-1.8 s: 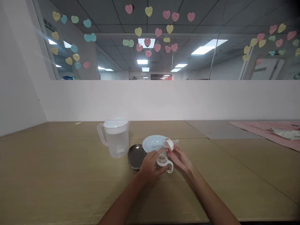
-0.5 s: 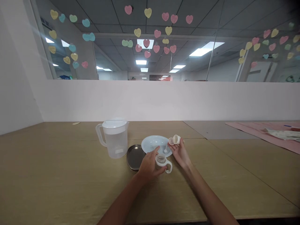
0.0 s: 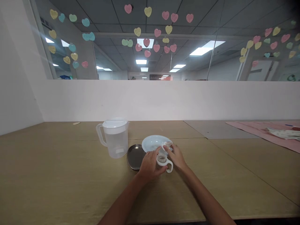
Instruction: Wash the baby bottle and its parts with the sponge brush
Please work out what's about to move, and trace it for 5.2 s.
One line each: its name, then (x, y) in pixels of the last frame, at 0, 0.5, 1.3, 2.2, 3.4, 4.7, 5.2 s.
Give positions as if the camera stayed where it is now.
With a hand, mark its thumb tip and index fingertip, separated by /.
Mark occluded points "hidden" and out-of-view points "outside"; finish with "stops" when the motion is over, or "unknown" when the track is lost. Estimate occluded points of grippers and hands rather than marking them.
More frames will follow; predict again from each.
clear plastic pitcher with lid: (116, 138) (116, 138) (116, 138) (116, 138) (131, 132) hidden (133, 133)
white bottle screw ring: (168, 146) (167, 147) (169, 148) (169, 149) (162, 151) stops
clear silicone bottle nipple: (173, 146) (167, 148) hidden hidden hidden hidden hidden
left hand: (167, 167)/(161, 148) (163, 162)/(159, 147) (169, 149)/(170, 142) (145, 144)/(146, 140) (133, 141)/(121, 131) unknown
right hand: (165, 147)/(165, 147) (164, 151)/(166, 142) (167, 153)/(168, 145) (165, 149)/(167, 148) unknown

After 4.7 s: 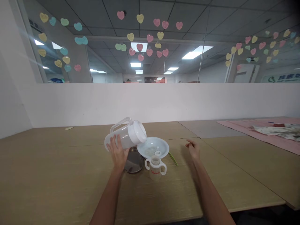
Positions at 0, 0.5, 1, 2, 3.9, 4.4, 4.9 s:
clear plastic pitcher with lid: hidden (128, 136) (128, 136) (137, 144) hidden (112, 138) (112, 139)
right hand: (188, 142)/(187, 142) (170, 143)/(170, 144) (172, 142)/(170, 143) (176, 143)/(173, 143) (175, 144)/(173, 145) (171, 151)/(171, 153) (170, 152)/(170, 154)

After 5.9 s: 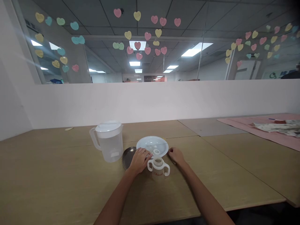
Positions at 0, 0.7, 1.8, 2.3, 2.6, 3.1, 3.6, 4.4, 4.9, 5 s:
yellow sponge brush with green handle: hidden (173, 143) (160, 146) (160, 148) (159, 149) (158, 143) (157, 149) (156, 148) (158, 150) (158, 146)
bottle straw with round disc: hidden (145, 149) (143, 148) (142, 148) (140, 146) (139, 143) stops
left hand: (151, 155)/(151, 156) (150, 152)/(146, 149) (148, 148)/(145, 148) (145, 146)/(147, 146) (144, 146)/(143, 144) (141, 143)/(141, 142) (140, 143)/(141, 141) (140, 143)/(140, 142) (138, 143)/(137, 142) (139, 143)/(137, 142)
right hand: (170, 153)/(170, 154) (175, 147)/(174, 148) (167, 149)/(166, 149) (166, 150)/(165, 152) (166, 151)/(164, 153) (168, 149)/(163, 145) stops

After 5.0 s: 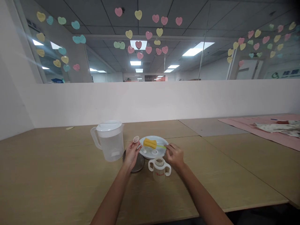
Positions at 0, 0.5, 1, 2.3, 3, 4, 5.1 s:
bottle straw with round disc: (137, 142) (138, 142) (137, 142) (128, 154) (127, 158) stops
left hand: (139, 143)/(137, 141) (140, 143)/(139, 141) (137, 141)/(137, 140) (130, 152)/(131, 153) (147, 152)/(149, 151) (151, 153)/(151, 151) (153, 154)/(153, 156)
right hand: (168, 150)/(164, 147) (166, 151)/(162, 149) (166, 152)/(162, 151) (172, 145)/(169, 144) (171, 146)/(168, 147) (174, 146)/(172, 147) (171, 148)/(168, 149)

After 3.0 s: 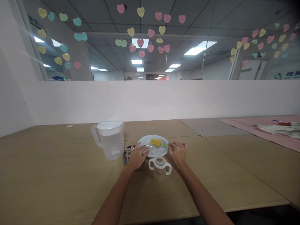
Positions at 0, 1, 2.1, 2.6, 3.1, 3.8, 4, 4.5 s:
clear bottle cap: hidden (147, 152) (148, 152) (146, 147) (144, 144) stops
left hand: (148, 151)/(150, 150) (151, 152)/(151, 150) (153, 153)/(153, 154) (147, 146)/(149, 146) (147, 146)/(144, 138) (148, 148)/(149, 140) stops

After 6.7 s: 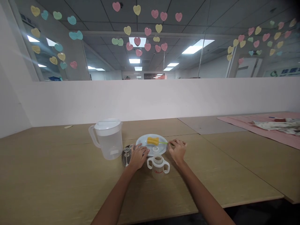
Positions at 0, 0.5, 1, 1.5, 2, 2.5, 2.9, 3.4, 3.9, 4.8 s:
clear silicone bottle nipple: (145, 149) (141, 146) (140, 144) (141, 145) (142, 145) (141, 145) (140, 144) (136, 148) hidden hidden
left hand: (148, 150)/(149, 151) (144, 146)/(142, 143) (142, 144)/(139, 138) (143, 145)/(142, 139) (143, 144)/(145, 140) (139, 141)/(141, 139) (144, 144)/(143, 140) (134, 147)/(138, 148) unknown

